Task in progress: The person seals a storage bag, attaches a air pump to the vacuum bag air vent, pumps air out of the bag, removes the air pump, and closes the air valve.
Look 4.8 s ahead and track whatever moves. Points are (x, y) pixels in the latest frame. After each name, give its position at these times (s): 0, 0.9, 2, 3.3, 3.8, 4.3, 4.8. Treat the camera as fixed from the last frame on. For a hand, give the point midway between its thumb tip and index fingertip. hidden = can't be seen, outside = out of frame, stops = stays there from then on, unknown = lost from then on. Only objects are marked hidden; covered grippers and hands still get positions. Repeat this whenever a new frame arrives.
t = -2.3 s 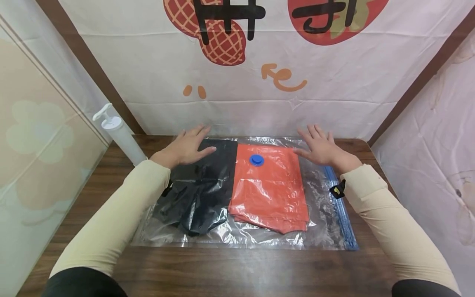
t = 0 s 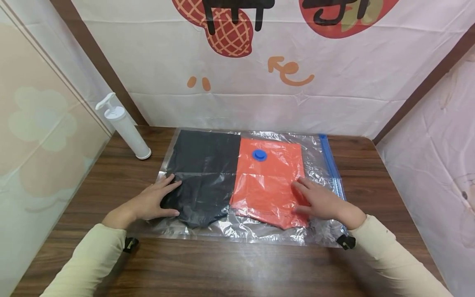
clear vacuum storage bag with blue zipper and clothes inside: (249, 185) (248, 185) (249, 183) (238, 182) stops
right hand: (283, 195) (331, 187) (335, 191) (265, 156) (244, 163) (239, 169) (237, 169)

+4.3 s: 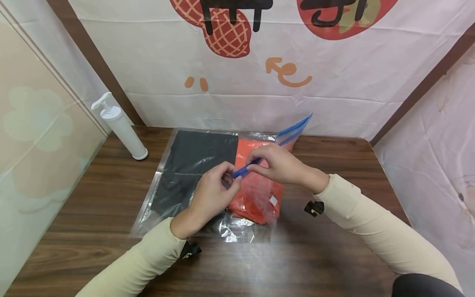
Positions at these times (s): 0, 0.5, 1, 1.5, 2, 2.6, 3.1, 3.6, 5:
right hand: (237, 170) (234, 170) (235, 172) (236, 170) (235, 171) (240, 171) (240, 172) (243, 171) (246, 168)

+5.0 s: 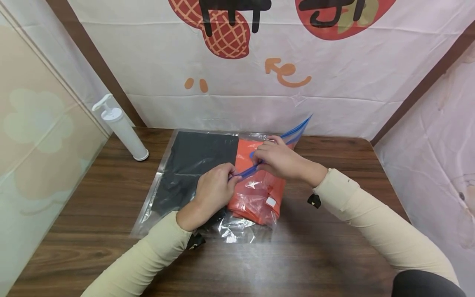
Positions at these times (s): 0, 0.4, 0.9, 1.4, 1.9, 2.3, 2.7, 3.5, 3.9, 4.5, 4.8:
right hand: (246, 168) (247, 166) (248, 162) (251, 158) (253, 157) (255, 156) (257, 154) (257, 152) (260, 148) stops

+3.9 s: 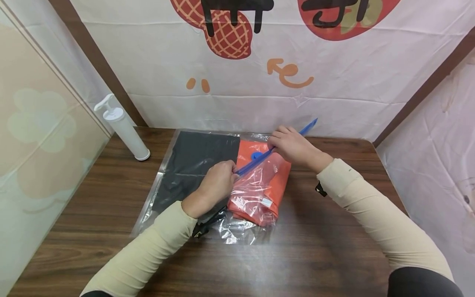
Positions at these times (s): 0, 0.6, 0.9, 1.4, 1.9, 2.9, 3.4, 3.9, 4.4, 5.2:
right hand: (262, 149) (259, 148) (261, 146) (261, 146) (264, 146) (271, 144) (271, 145) (268, 146) (274, 142) (277, 142)

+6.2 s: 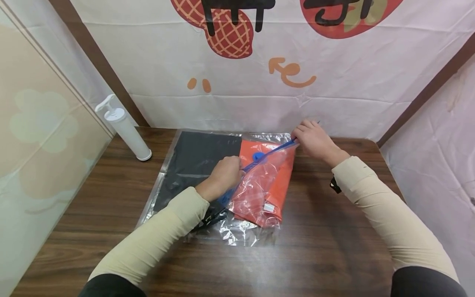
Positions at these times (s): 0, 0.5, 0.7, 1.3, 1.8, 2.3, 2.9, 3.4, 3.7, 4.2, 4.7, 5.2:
left hand: (233, 175) (232, 176) (232, 176) (232, 177) (232, 178) (231, 178) (230, 177) (230, 178) (231, 178) (234, 173) (243, 174) (255, 177)
right hand: (286, 138) (287, 136) (287, 136) (293, 134) (295, 133) (297, 134) (302, 132) (305, 132) (308, 132) (306, 128) (273, 151) (264, 155)

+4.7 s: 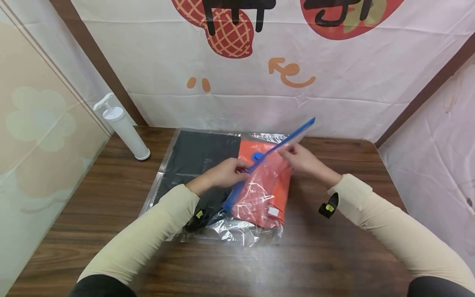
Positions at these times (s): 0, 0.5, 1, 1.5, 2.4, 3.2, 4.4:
clear vacuum storage bag with blue zipper and clothes inside: (237, 184) (238, 184) (240, 185) (248, 185) stops
left hand: (242, 174) (254, 177) (226, 168) (190, 183) (189, 184) unknown
right hand: (272, 151) (263, 155) (282, 158) (313, 161) (329, 179) (305, 191) (304, 170)

